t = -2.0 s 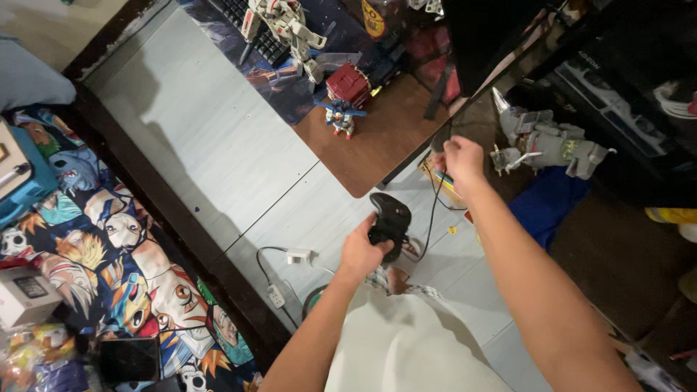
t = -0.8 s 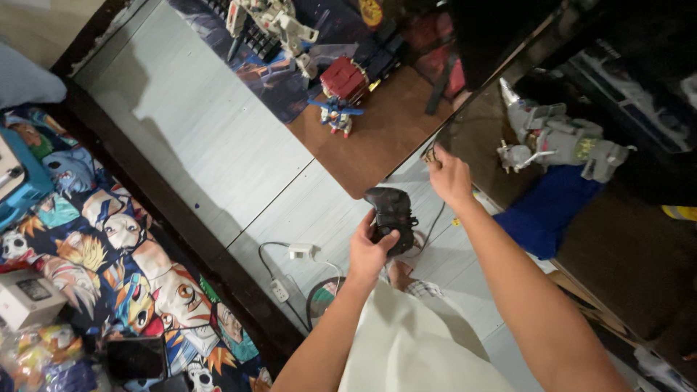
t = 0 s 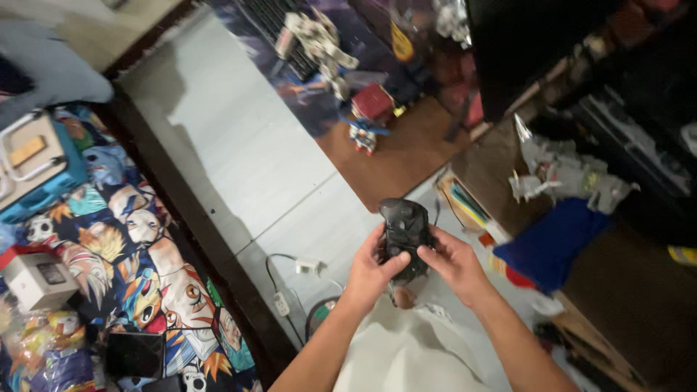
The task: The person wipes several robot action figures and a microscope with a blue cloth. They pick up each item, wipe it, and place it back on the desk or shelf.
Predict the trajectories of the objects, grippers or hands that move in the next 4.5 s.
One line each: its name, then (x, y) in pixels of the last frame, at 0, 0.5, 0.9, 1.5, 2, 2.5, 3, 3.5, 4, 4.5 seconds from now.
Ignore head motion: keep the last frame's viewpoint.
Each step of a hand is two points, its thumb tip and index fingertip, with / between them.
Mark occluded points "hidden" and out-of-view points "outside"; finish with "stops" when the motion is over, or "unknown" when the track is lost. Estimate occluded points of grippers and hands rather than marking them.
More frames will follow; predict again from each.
black game controller: (405, 235) (228, 80) outside (308, 51) (318, 18) stops
large white robot figure: (318, 46) (318, 46) (318, 46) (318, 46) (311, 76) (325, 87) (325, 81) (317, 59) (506, 173) (657, 280)
left hand: (407, 258)/(387, 223) (253, 96)/(230, 56) outside (307, 49)/(307, 42) (289, 72)/(302, 30) (307, 86)/(319, 50) (303, 87)/(299, 29) (297, 62)/(293, 30) (492, 167)/(500, 138) (600, 214)/(642, 170)
right hand: (423, 251)/(417, 229) (247, 66)/(233, 9) outside (293, 105)/(301, 52) (328, 96)/(332, 84) (334, 100)/(338, 85) (342, 95)/(348, 75) (332, 78)/(341, 51) (498, 200)/(538, 170) (653, 298)/outside

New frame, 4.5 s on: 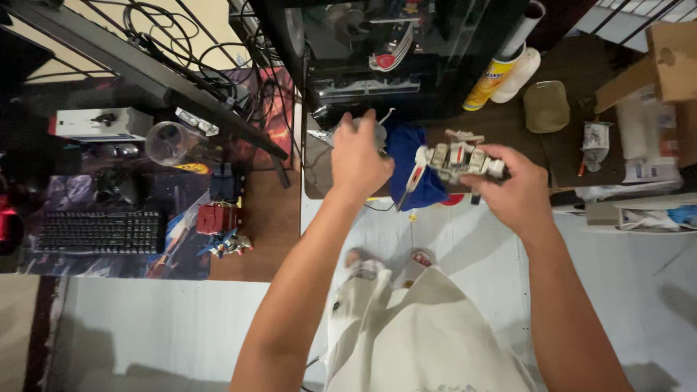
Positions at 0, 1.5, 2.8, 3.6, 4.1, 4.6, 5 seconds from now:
large white robot figure: (460, 159) (402, 131) (381, 128) (381, 128) (391, 130) (381, 129) (380, 126)
grey robot dinosaur figure: (365, 133) (330, 162) (319, 165) stops
left hand: (386, 156)/(371, 111) (376, 167)/(363, 137) (391, 190)/(388, 187) (341, 192)/(350, 196) (355, 194)/(360, 194) (359, 183)/(360, 184) (371, 183)/(363, 188)
right hand: (462, 178)/(479, 148) (411, 146)/(414, 119) (415, 189)/(414, 181) (359, 171)/(364, 171) (359, 168)/(361, 166) (366, 165)/(360, 165) (371, 158)/(365, 157)

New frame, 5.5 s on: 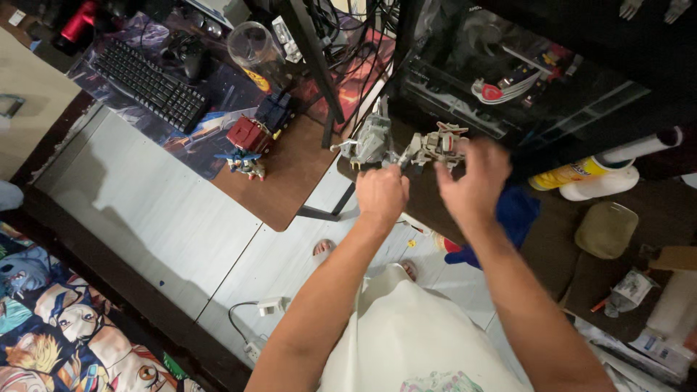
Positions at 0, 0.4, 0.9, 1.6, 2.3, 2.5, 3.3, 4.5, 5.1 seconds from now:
small blue and white robot figure: (245, 163) (245, 163) (245, 163) (266, 189) (449, 222) (478, 199) (490, 181) hidden (479, 157)
red and blue toy truck: (258, 125) (258, 125) (258, 125) (258, 125) (258, 125) (258, 125) (258, 125) (296, 196) (484, 211)
blue cloth: (514, 218) (514, 218) (514, 218) (514, 218) (514, 218) (514, 218) (514, 218) (514, 218) (542, 221)
left hand: (403, 177)/(394, 184) (401, 167)/(392, 166) (373, 208)/(365, 213) (259, 199)/(253, 178) (428, 233)/(440, 211) (435, 248)/(449, 221) (399, 239)/(408, 219) (308, 233)/(268, 211) (483, 242)/(458, 213)
right hand: (437, 166)/(454, 147) (451, 160)/(462, 128) (424, 165)/(444, 135) (278, 210)/(284, 187) (446, 230)/(455, 240) (469, 207)/(478, 207) (469, 189)/(488, 181) (329, 256)/(324, 226) (499, 252)/(518, 234)

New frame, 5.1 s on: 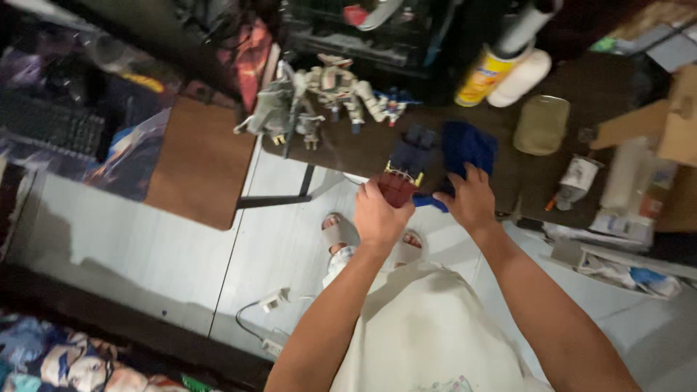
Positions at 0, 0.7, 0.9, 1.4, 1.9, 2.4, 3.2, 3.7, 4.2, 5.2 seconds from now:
red and blue toy truck: (406, 167) (408, 147) (408, 145) (423, 151) stops
blue cloth: (467, 156) (469, 190) (467, 174) (441, 195) (483, 172) (556, 207) outside (672, 96) (578, 116) (534, 223)
white and black microscope: hidden hidden hidden hidden outside outside outside outside outside (603, 148)
left hand: (409, 201)/(378, 179) (423, 173)/(389, 159) (427, 174)/(390, 158) (434, 200)/(412, 173) (481, 167)/(477, 149) (559, 184)/(563, 174) outside (687, 131)/outside (609, 146)/(600, 86) (516, 157)/(553, 166)
right hand: (437, 198)/(449, 175) (480, 188)/(498, 171) (447, 194)/(473, 157) (455, 180)/(448, 178) (527, 230)/(532, 228) outside outside outside (650, 102)/(684, 71) (632, 153)/(676, 126)

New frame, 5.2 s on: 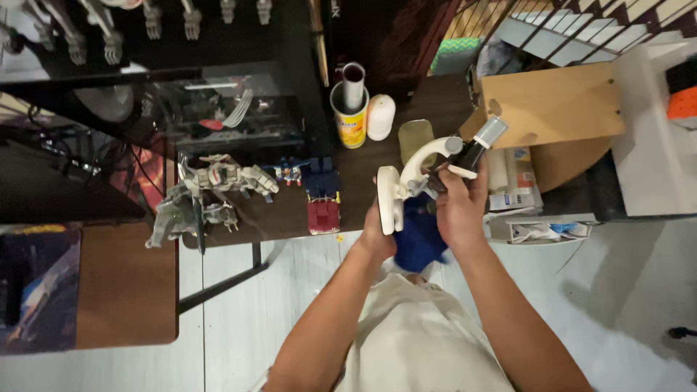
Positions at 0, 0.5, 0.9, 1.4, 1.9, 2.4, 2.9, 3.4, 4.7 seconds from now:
blue cloth: (418, 240) (379, 254) (375, 260) (369, 241) (530, 164) (517, 146) (670, 201) (538, 196) (567, 192)
white and black microscope: (432, 169) (376, 179) (356, 173) (361, 171) stops
small teal bottle: outside outside outside outside outside outside (680, 181) (615, 168) (476, 105)
left hand: (383, 190)/(413, 190) (365, 224)/(364, 217) (363, 230)/(368, 226) (352, 213)/(359, 211) (530, 146)/(519, 125) (567, 154)/(567, 132) (667, 198)/(672, 173) (543, 154)/(539, 173) (574, 185)/(569, 171)
right hand: (443, 170)/(463, 144) (370, 178)/(391, 150) (356, 180)/(378, 154) (368, 179)/(392, 153) (585, 200)/(583, 185) (599, 223)/(625, 207) (653, 206)/(660, 194) (574, 184)/(600, 161) (615, 185)/(680, 183)

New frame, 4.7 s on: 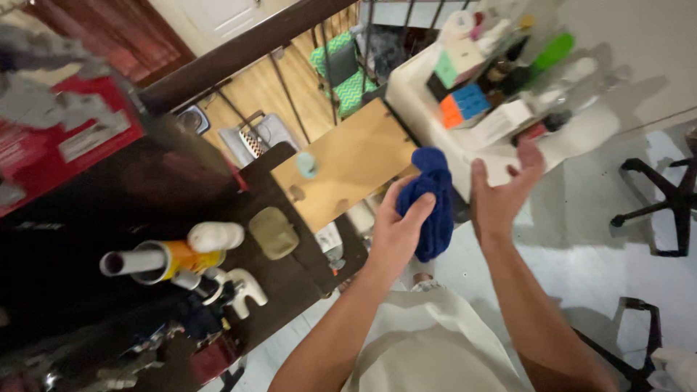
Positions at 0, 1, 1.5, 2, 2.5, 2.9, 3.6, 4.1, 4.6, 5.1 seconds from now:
blue cloth: (429, 205) (461, 158) (462, 174) (409, 180) (377, 204) (319, 234) (431, 218) (474, 202) (466, 192) (324, 294)
small white carton: (502, 122) (509, 126) (486, 129) (421, 138) (386, 148) (319, 167) (344, 181) stops
dark spray bottle with red label: (541, 128) (541, 128) (541, 128) (541, 128) (541, 128) (541, 128) (541, 128) (534, 155) (496, 155) (311, 269)
left hand: (429, 198)/(424, 180) (460, 156)/(452, 135) (454, 162)/(442, 142) (428, 166)/(411, 150) (382, 191)/(366, 172) (325, 199)/(310, 185) (399, 193)/(420, 190) (467, 197)/(458, 169) (449, 168)/(448, 155) (287, 281)/(308, 274)
right hand: (478, 164)/(527, 141) (489, 153)/(512, 123) (497, 125)/(470, 114) (438, 138)/(419, 133) (419, 129)/(389, 122) (347, 170)/(342, 139) (497, 164)/(550, 139) (526, 158)/(541, 149) (505, 152)/(507, 138) (315, 271)/(299, 238)

